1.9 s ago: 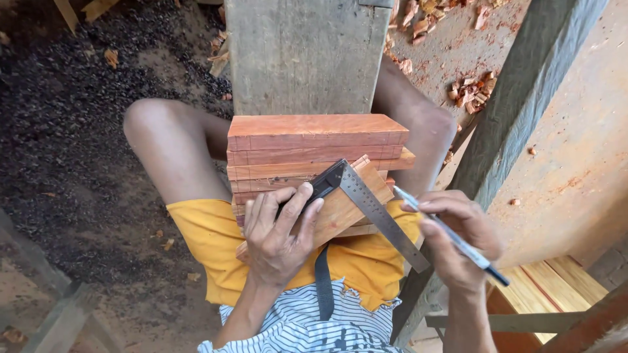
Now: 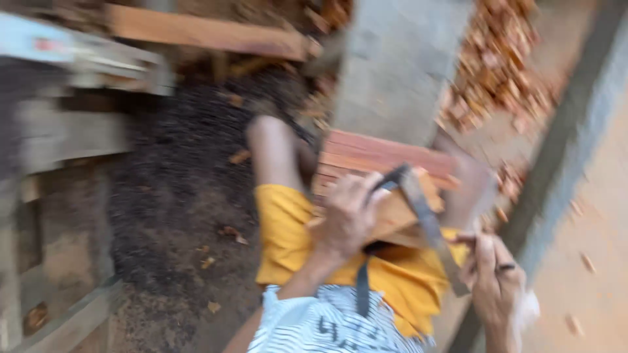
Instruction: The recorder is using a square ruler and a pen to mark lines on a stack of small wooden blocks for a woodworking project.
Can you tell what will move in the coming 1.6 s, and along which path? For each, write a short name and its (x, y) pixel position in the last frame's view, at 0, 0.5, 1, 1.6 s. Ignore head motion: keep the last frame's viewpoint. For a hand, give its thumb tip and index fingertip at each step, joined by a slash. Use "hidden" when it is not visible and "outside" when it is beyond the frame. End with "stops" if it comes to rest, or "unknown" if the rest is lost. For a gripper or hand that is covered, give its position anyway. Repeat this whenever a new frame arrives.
small wooden block: (392, 211) (398, 188) (420, 216) (387, 203)
metal try square with black handle: (420, 208) hidden hidden (560, 270)
pen with dark cap: (488, 259) hidden hidden (571, 352)
left hand: (385, 193)/(377, 175) (411, 222)/(414, 204) (410, 250)/(395, 228) (379, 242)/(378, 205)

